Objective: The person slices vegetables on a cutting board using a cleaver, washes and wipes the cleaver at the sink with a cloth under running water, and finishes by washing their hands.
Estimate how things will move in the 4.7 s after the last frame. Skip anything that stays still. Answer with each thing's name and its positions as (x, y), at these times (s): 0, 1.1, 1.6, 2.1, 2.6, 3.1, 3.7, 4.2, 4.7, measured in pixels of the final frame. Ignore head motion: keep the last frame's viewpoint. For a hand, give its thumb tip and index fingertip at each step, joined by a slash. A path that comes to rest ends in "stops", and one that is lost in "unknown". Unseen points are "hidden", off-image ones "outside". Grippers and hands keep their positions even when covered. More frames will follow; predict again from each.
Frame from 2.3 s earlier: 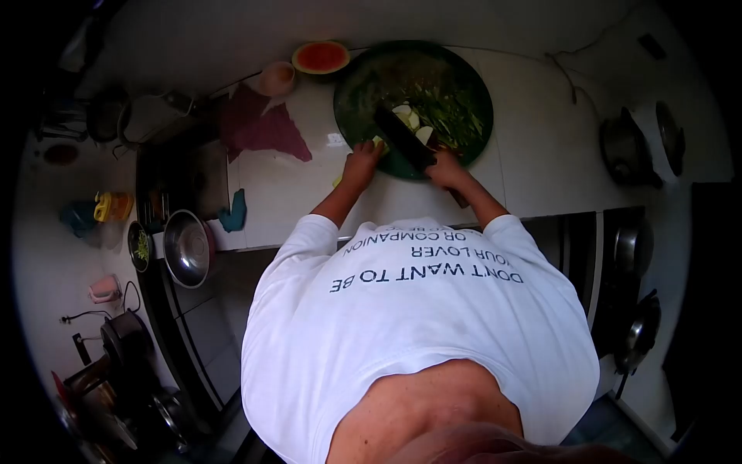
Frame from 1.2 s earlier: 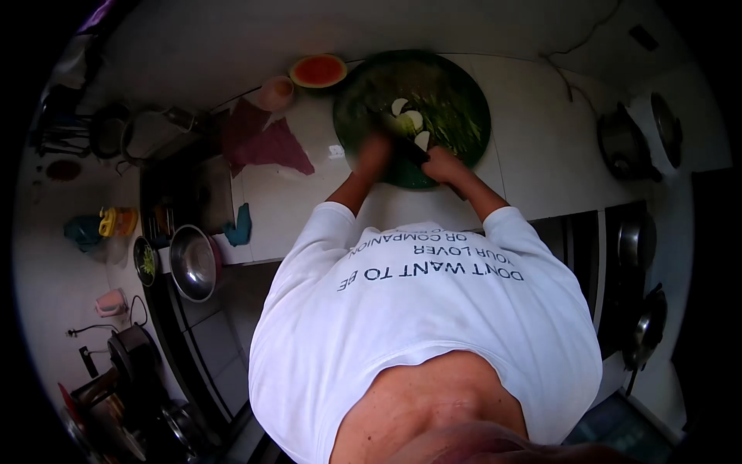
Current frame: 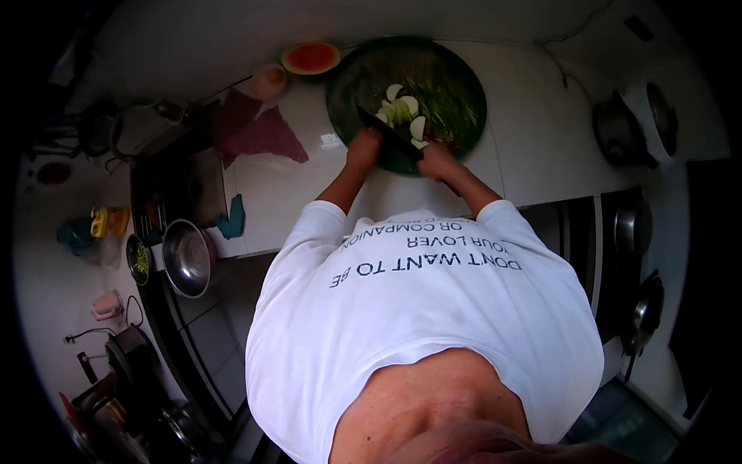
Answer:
cleaver with wooden handle: (397, 139) (395, 147) (395, 150) (412, 124) (402, 128) (399, 127) (396, 133) (393, 141) (391, 145)
left hand: (373, 143)/(377, 136) (371, 152)/(373, 146) (369, 154)/(371, 148) (374, 146)/(380, 135) (380, 134)/(384, 128) (377, 138)/(381, 131) (372, 142)/(376, 137) (369, 147)/(374, 141) (364, 152)/(368, 148)
right hand: (421, 162)/(425, 165) (422, 169)/(425, 172) (422, 175)/(425, 176) (437, 149)/(436, 147) (427, 155)/(427, 154) (425, 155)/(426, 156) (422, 161)/(423, 163) (418, 170)/(420, 170) (415, 169)/(416, 172)

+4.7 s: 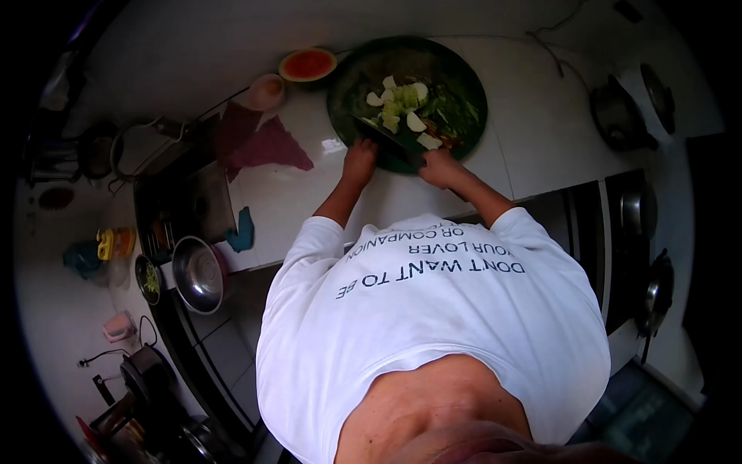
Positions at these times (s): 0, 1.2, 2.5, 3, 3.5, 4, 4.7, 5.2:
cleaver with wooden handle: (397, 146) (390, 152) (386, 158) (400, 140) (427, 141) (437, 148) (414, 151) (373, 128)
left hand: (369, 155)/(373, 151) (360, 155)/(364, 152) (354, 158)/(356, 152) (361, 156)/(361, 152) (357, 146)/(354, 141) (414, 138)/(404, 132) (375, 123)/(374, 114) (287, 271)/(283, 266)
right hand: (423, 168)/(424, 171) (418, 174)/(422, 175) (414, 182)/(417, 181) (424, 171)/(427, 172) (442, 166)/(444, 153) (456, 172)/(454, 148) (455, 185)/(455, 164) (403, 162)/(404, 160)

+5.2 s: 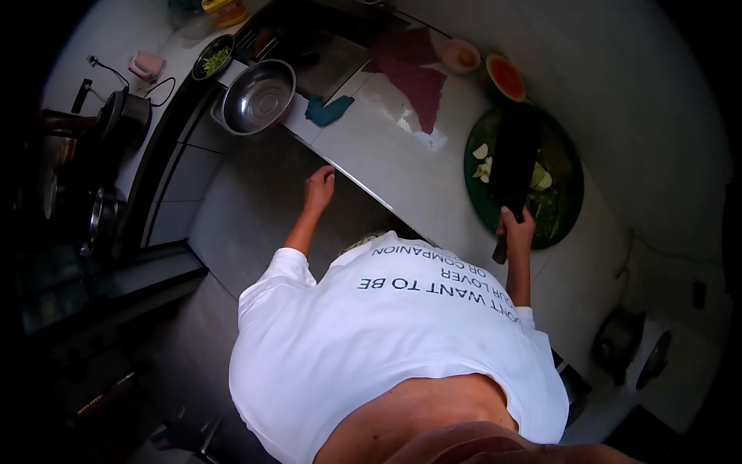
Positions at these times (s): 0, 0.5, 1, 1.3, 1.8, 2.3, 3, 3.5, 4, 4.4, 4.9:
cleaver with wooden handle: (514, 168) (448, 114) (355, 46) (312, 57) (321, 37) (349, 23) (417, 72) (407, 91) (378, 74) (265, 63) (195, 77)
teal cloth: (327, 111) (327, 106) (361, 51) (343, 22) (329, 27) (335, 57) (366, 84) (367, 93) (368, 102) (364, 109) (364, 109)
left hand: (331, 173)/(332, 166) (342, 118)/(340, 112) (338, 65)/(340, 53) (318, 36)/(322, 22) (296, 8)/(319, 6) (286, 18)/(333, 20) (346, 56)/(353, 57) (329, 43)/(332, 37) (358, 109)/(361, 104) (281, 91)/(290, 91) (186, 92)/(189, 97)
right hand: (504, 208)/(504, 208) (448, 157)/(451, 156) (353, 76)/(359, 75) (318, 74)/(322, 73) (330, 67)/(333, 70) (353, 49)/(355, 58) (403, 99)/(408, 105) (392, 129)/(397, 131) (367, 115)/(375, 108) (276, 105)/(284, 75) (274, 105)/(278, 109)

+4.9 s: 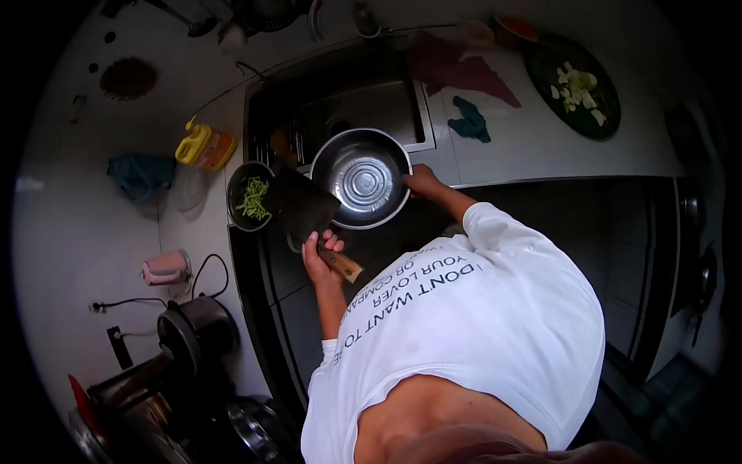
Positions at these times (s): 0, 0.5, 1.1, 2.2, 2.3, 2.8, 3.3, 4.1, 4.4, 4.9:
cleaver with wooden handle: (304, 209) (308, 178) (271, 163) (220, 180) (221, 171) (216, 129) (195, 114) (230, 110) (285, 99) (402, 108)
large stainless steel bowl: (361, 177) (488, 78) stops
left hand: (312, 233)/(317, 236) (311, 206)/(310, 205) (278, 188)/(279, 184) (230, 203)/(231, 197) (229, 194)/(231, 189) (220, 141)/(221, 137) (208, 135)/(210, 132) (247, 124)/(247, 118) (304, 122)/(308, 116) (384, 104)/(377, 92)
right hand: (401, 177)/(403, 178) (504, 106)/(500, 110) (365, 97)/(363, 98) (214, 119)/(216, 122) (225, 106)/(226, 109) (172, 137)/(171, 126) (178, 141)/(179, 127) (256, 137)/(267, 138) (302, 139)/(307, 133) (427, 151)/(429, 141)

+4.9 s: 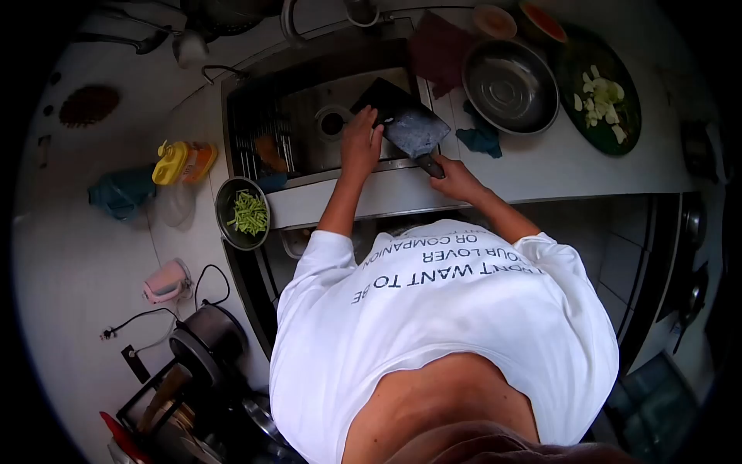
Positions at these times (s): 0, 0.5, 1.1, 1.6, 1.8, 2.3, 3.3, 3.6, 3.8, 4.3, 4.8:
cleaver with wooden handle: (405, 124) (416, 114) (387, 108) (359, 114) (351, 105) (346, 118) (349, 107) (358, 82) (357, 87) (355, 109) (433, 58)
teal cloth: (479, 136) (479, 136) (479, 136) (479, 136) (479, 136) (479, 136) (479, 136) (479, 136) (479, 136) (479, 136) (443, 117)
left hand: (384, 129)/(375, 111) (407, 120)/(390, 91) (384, 131)/(372, 97) (332, 107)/(313, 81) (371, 152)/(363, 116) (293, 100)/(284, 80) (354, 80)/(332, 43) (392, 146)/(375, 99) (398, 161)/(387, 106) (339, 78)/(330, 67) (488, 139)/(492, 128)
right hand: (433, 181)/(435, 165) (448, 171)/(446, 156) (422, 161)/(423, 146) (402, 173)/(406, 157) (392, 167)/(398, 150) (379, 167)/(377, 164) (413, 155)/(410, 164) (431, 142)/(425, 149) (425, 140)/(419, 147) (427, 171)/(421, 177) (494, 161)/(486, 161)

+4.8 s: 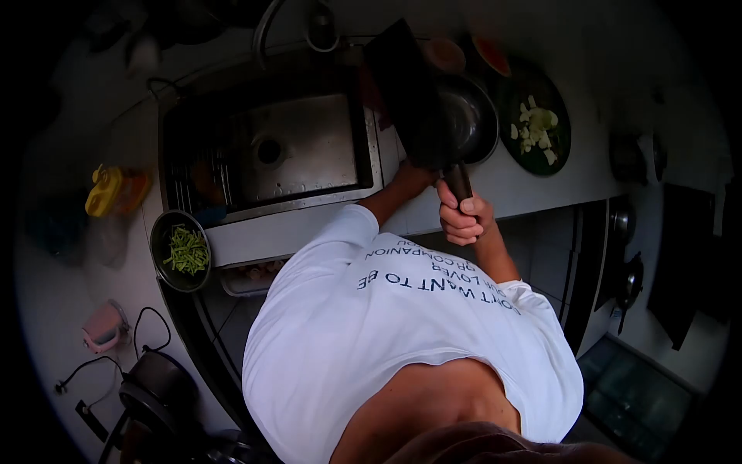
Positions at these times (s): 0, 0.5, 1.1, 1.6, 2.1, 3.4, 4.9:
cleaver with wooden handle: (415, 102) (385, 113) (306, 113) (283, 130) (297, 149) stops
teal cloth: (393, 151) (351, 129) (356, 136) (343, 145) (324, 143) (277, 122) (287, 121)
left hand: (437, 173)/(440, 162) (356, 140)/(352, 128) (344, 150)/(337, 119) (332, 158)/(325, 131) (319, 156)/(317, 136) (264, 134)/(265, 133) (275, 120)/(279, 118)
right hand: (467, 204)/(457, 203) (435, 160)/(430, 171) (375, 166)/(372, 175) (357, 168)/(355, 175) (349, 205)/(353, 197) (339, 196)/(347, 184) (347, 53)/(344, 62)

